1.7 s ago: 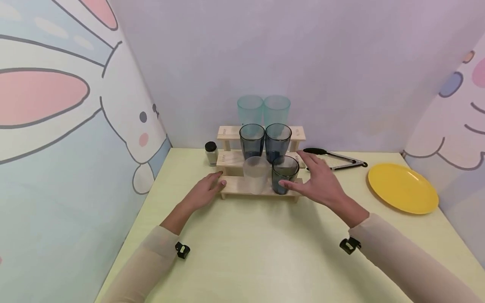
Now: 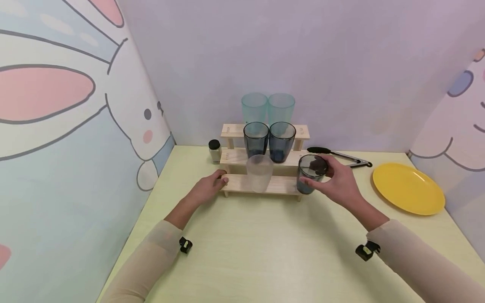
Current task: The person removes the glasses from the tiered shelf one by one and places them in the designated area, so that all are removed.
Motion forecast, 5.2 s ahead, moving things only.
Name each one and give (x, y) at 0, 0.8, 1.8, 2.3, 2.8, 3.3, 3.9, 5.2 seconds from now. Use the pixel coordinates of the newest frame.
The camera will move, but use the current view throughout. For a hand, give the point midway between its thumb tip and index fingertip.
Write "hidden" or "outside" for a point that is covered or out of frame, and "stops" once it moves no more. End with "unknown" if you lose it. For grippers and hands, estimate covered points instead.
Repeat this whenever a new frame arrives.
dark gray glass: (311, 174) (334, 182) (332, 183) stops
frosted clear glass: (259, 173) (259, 173) (259, 173) (259, 173) (259, 173) (259, 173) (260, 172) (277, 170)
right hand: (312, 168) (337, 178) (336, 179) (334, 175) (322, 161) (287, 170) (263, 172) (274, 167)

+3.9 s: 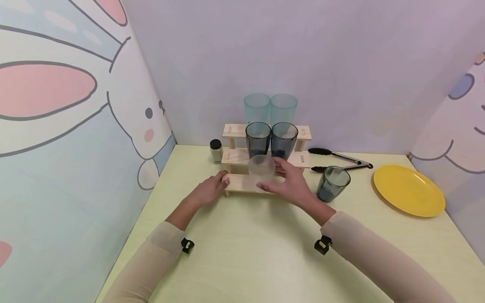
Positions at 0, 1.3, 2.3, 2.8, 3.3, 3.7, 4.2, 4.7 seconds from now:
frosted clear glass: (261, 173) (278, 170) (327, 163) (348, 159) (369, 158) (373, 162) (370, 171) (362, 181)
right hand: (265, 173) (276, 168) (328, 158) (351, 154) (373, 154) (377, 158) (372, 168) (365, 180)

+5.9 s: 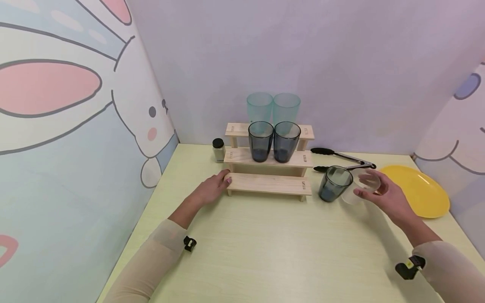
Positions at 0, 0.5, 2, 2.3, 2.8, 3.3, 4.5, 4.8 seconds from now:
dark gray glass: (286, 141) (286, 141) (286, 141) (286, 141) (286, 142) (285, 141) (304, 139) (318, 139)
right hand: (365, 181) (368, 169) (298, 138) (288, 136) (285, 133) (285, 131) (302, 128) (317, 127)

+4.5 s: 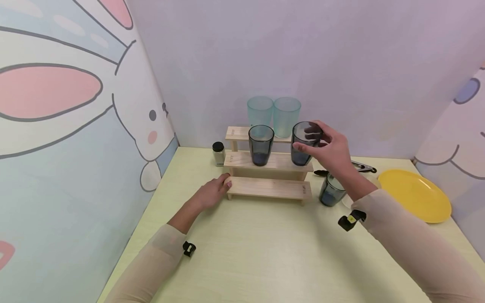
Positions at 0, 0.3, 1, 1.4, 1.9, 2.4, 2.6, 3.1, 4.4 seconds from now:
dark gray glass: (305, 143) (318, 143) (347, 146) (364, 148) (388, 152) (400, 160) (400, 163) (402, 170) (391, 189)
right hand: (303, 132) (318, 132) (349, 134) (368, 137) (392, 140) (404, 148) (405, 151) (406, 159) (394, 182)

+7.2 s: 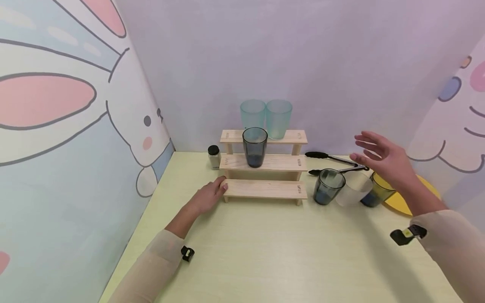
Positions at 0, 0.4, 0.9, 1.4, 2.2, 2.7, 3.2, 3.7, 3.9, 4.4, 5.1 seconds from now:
dark gray glass: (255, 147) (255, 147) (255, 147) (255, 147) (256, 147) (256, 147) (261, 148) (274, 153) (280, 157) (293, 165) (308, 182)
right hand: (362, 144) (328, 139) (290, 143) (267, 145) (252, 136) (252, 137) (255, 140) (269, 146) (276, 148) (290, 160) (306, 178)

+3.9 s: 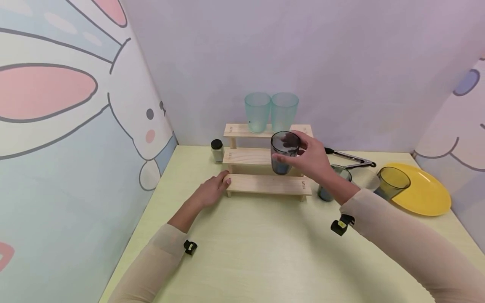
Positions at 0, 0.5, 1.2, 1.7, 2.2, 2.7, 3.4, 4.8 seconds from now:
dark gray glass: (284, 152) (298, 161) (313, 178) (320, 189) (327, 200) (334, 208) (339, 208) (339, 208)
right hand: (281, 144) (295, 156) (311, 175) (318, 187) (325, 198) (332, 206) (339, 205) (353, 192)

